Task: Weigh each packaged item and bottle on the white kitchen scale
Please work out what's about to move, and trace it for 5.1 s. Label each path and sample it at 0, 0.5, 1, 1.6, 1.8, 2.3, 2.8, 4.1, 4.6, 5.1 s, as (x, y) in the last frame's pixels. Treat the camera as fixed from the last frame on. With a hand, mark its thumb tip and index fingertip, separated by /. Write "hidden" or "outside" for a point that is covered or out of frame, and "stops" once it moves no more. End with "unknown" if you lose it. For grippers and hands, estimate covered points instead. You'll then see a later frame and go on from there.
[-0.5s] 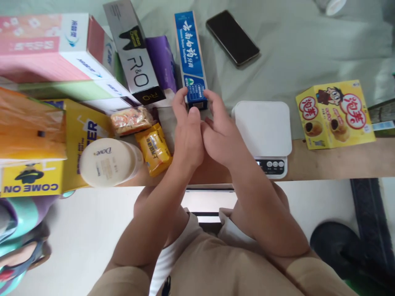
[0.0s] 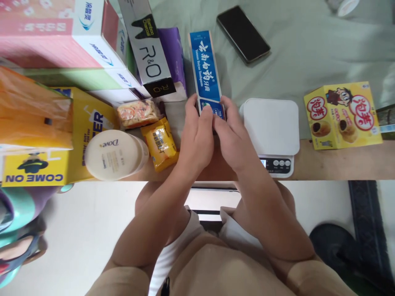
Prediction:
blue Yunnan Baiyao toothpaste box: (206, 76) (276, 69) (310, 103) (303, 101) (303, 101) (303, 101) (303, 101) hidden outside (391, 164)
right hand: (211, 113)/(214, 97) (270, 129)/(268, 95) (309, 155)/(313, 132) (349, 141)/(334, 141) (352, 140)/(335, 140) (355, 142)/(339, 145) (293, 156)/(323, 148) unknown

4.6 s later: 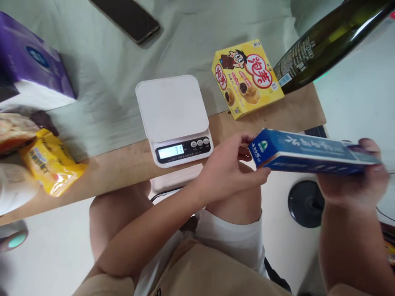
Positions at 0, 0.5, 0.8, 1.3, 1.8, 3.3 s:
blue Yunnan Baiyao toothpaste box: (315, 153) (267, 122) (239, 103) (331, 128) (314, 114) (264, 122)
left hand: (269, 171)/(258, 144) (208, 117)/(194, 78) (150, 114)/(135, 88) (145, 123)/(131, 94) (162, 123)/(150, 91) (119, 118)/(118, 105)

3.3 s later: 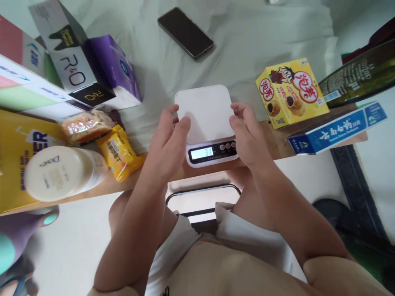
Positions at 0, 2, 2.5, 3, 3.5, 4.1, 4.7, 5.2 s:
silver and black R&O toothpaste box: (69, 56) (69, 56) (69, 56) (74, 65) (142, 65) (204, 112) (203, 108) (203, 108)
left hand: (184, 118)/(180, 106) (170, 116)/(173, 120) (69, 116)/(40, 98) (65, 113)/(70, 108) (126, 144)/(139, 106) (200, 142)/(207, 133) (184, 132)/(189, 128) (188, 134)/(193, 125)
right hand: (228, 116)/(227, 108) (271, 154)/(290, 124) (115, 131)/(96, 87) (90, 115)/(90, 77) (151, 118)/(163, 116) (227, 136)/(223, 129) (253, 125)/(240, 122) (254, 123)/(239, 123)

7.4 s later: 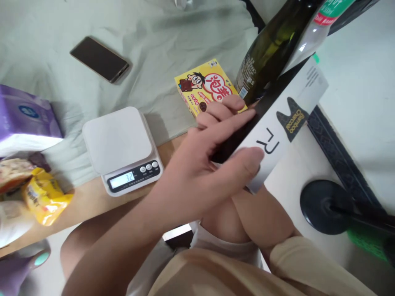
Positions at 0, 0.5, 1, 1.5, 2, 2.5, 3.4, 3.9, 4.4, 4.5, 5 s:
silver and black R&O toothpaste box: (278, 123) (293, 119) (281, 109) (263, 113) (256, 115) hidden hidden hidden (235, 135) stops
pink and white toothpaste box: hidden hidden hidden hidden hidden hidden outside outside (85, 136) (99, 143) (101, 146)
left hand: (265, 152)/(270, 119) (256, 121)/(261, 112) (243, 164)/(228, 127) (258, 169)/(231, 128) (251, 169)/(229, 131) unknown

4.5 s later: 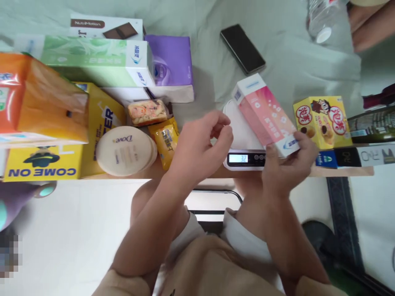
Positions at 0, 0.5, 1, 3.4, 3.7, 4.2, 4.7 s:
pink and white toothpaste box: (267, 117) (258, 119) (258, 119) outside outside outside outside
left hand: (227, 130)/(232, 133) (245, 115)/(243, 121) (255, 128)/(255, 128) outside/(388, 143) outside outside (266, 121)/(262, 136)
right hand: (265, 146)/(290, 132) (314, 122)/(306, 110) (288, 126)/(280, 124) outside outside unknown

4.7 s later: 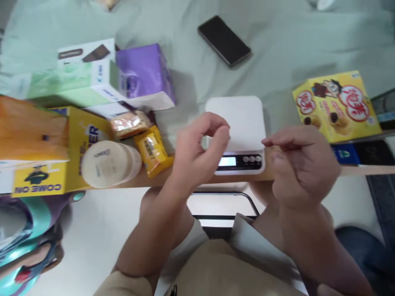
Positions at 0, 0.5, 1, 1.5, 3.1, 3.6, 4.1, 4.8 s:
green and white toothpaste box: (65, 84) (1, 89) (51, 51) (236, 111) hidden hidden outside outside
left hand: (227, 125)/(230, 141) (100, 109)/(134, 92) (121, 109)/(143, 100) (180, 100)/(197, 104) (387, 227)/(394, 133) outside outside outside
right hand: (256, 154)/(254, 145) (110, 105)/(73, 76) (146, 87)/(115, 38) (265, 137)/(263, 124) unknown

